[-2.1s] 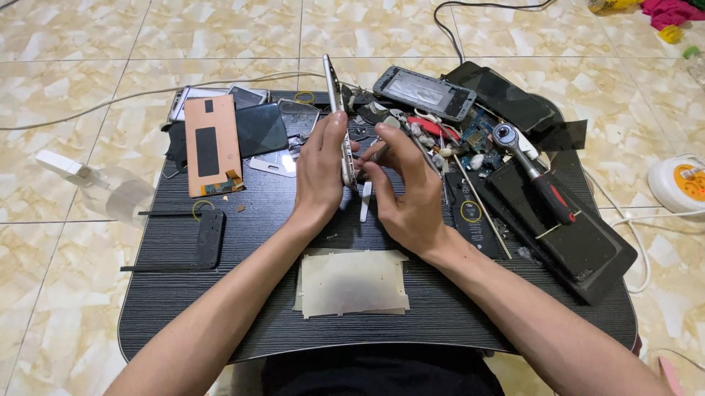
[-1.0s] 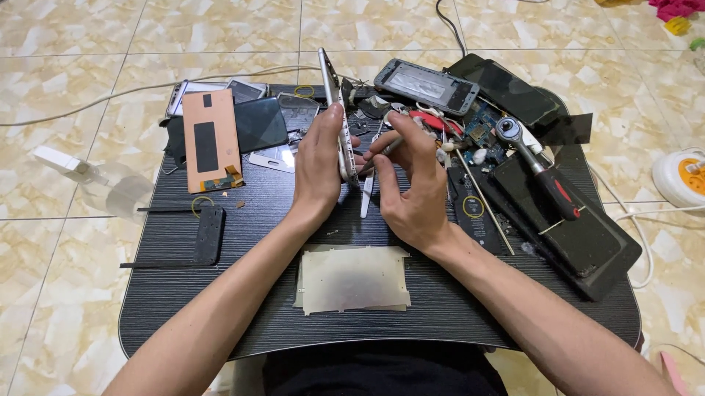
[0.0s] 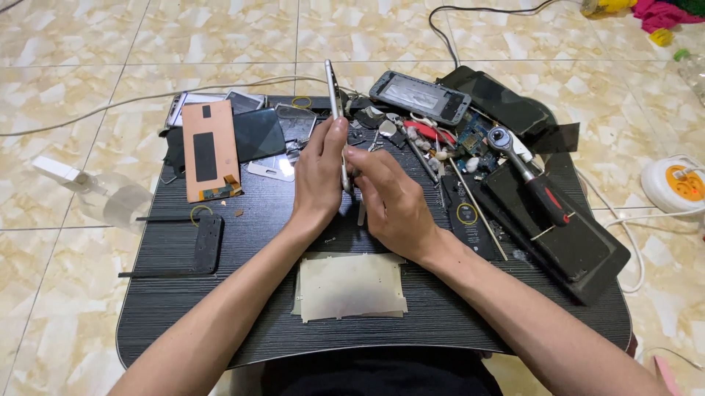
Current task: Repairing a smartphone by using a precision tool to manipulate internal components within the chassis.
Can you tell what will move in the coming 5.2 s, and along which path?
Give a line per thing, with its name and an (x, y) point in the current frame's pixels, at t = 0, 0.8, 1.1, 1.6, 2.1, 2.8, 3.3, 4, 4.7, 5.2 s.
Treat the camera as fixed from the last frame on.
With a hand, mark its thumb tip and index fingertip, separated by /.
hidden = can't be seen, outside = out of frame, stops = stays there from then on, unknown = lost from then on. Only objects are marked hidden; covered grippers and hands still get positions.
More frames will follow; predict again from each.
gray precision screwdriver: hidden hidden hidden hidden hidden hidden (373, 155) (376, 160) (383, 156) (391, 153)
left hand: (344, 117)/(341, 115) (344, 115)/(344, 114) (343, 114)/(341, 116) (341, 111)/(341, 114) (342, 115)/(343, 118) (342, 113)/(341, 113) (343, 116)/(342, 117) (342, 116)/(343, 118) (345, 118)/(358, 128) (334, 115)/(355, 130)
right hand: (357, 178)/(343, 151) (354, 177)/(351, 149) (355, 179)/(347, 148) (357, 179)/(353, 150) (355, 184)/(357, 159) (355, 172)/(357, 139) (363, 166)/(382, 121) (368, 171)/(383, 124) (379, 165)/(405, 110) (386, 161)/(416, 110)

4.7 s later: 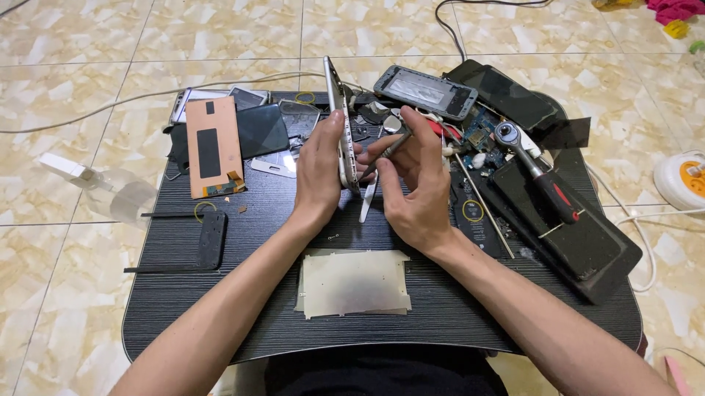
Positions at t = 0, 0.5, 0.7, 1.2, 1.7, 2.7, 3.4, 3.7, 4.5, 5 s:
silver iPhone rear chassis: (342, 123) (342, 123) (341, 123) (336, 120) (388, 163) (407, 165) (417, 170) (417, 172) (345, 128) (331, 131)
gray precision screwdriver: (387, 152) (394, 149) (404, 144) (459, 117) (455, 136) (459, 140) (481, 123) (490, 119) (415, 136) (407, 146)
left hand: (347, 113)/(361, 123) (336, 110)/(358, 125) (331, 111)/(349, 123) (310, 112)/(355, 106) (370, 132)/(421, 150) (390, 131)/(441, 154) (410, 141)/(438, 161) (411, 146)/(439, 164) (317, 113)/(368, 117) (295, 117)/(351, 121)
right hand: (382, 161)/(408, 105) (389, 157)/(419, 105) (399, 152)/(433, 100) (458, 113)/(472, 65) (448, 132)/(453, 91) (466, 115)/(464, 94) (491, 110)/(494, 81) (504, 101)/(509, 77) (422, 116)/(448, 101) (414, 135)/(444, 114)

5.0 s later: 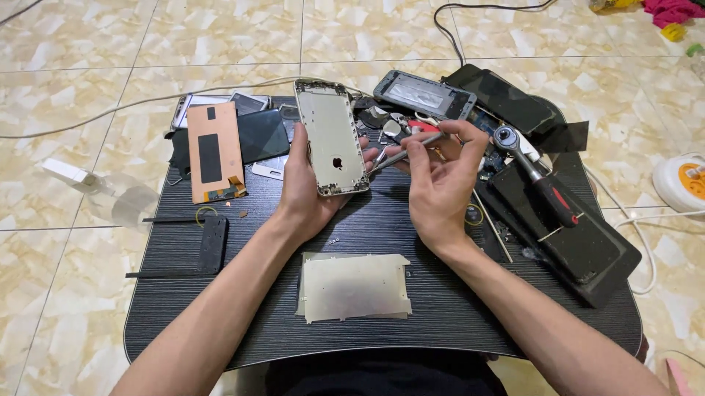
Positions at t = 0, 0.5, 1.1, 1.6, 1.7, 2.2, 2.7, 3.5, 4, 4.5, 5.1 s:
silver iPhone rear chassis: (332, 137) (332, 139) (332, 140) (332, 140) (332, 139) (331, 140) (307, 133) (304, 134) (322, 139) (314, 134) (316, 137)
gray precision screwdriver: (407, 152) (404, 154) (407, 156) (404, 156) (405, 156) (407, 157) (403, 142) (386, 183) (375, 207) stops
silver tweezers: hidden hidden hidden hidden hidden hidden (367, 178) (369, 177) (373, 156) (375, 146) (374, 144)
left hand: (295, 124)/(351, 127) (294, 124)/(351, 128) (295, 126)/(352, 129) (293, 127)/(352, 128) (293, 127)/(352, 128) (295, 128)/(350, 128) (270, 126)/(326, 116) (268, 129)/(322, 117) (285, 128)/(341, 123) (278, 123)/(332, 116) (282, 127)/(333, 119)
right hand: (413, 141)/(443, 121) (416, 139)/(443, 120) (415, 138)/(445, 120) (417, 139)/(447, 118) (414, 138)/(445, 118) (416, 141)/(446, 123) (403, 147)/(412, 118) (366, 169)/(364, 166) (376, 170)/(379, 162) (362, 166)/(360, 162) (372, 148)/(377, 136)

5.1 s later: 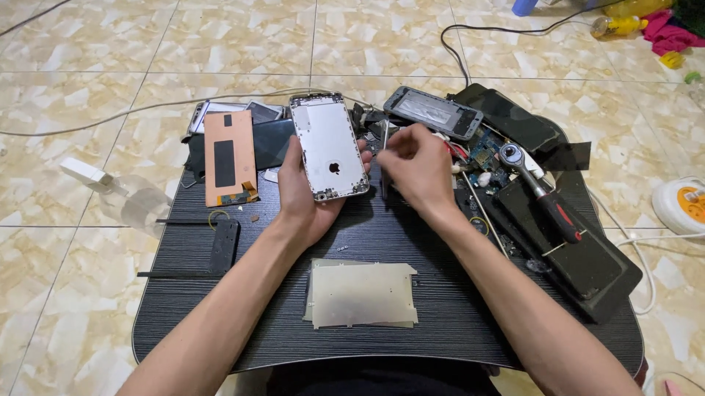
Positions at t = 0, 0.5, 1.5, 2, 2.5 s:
silver tweezers: (384, 155) (396, 162) (391, 183) stops
right hand: (383, 159)/(388, 148) (404, 173)/(389, 158) (387, 181)/(388, 182) stops

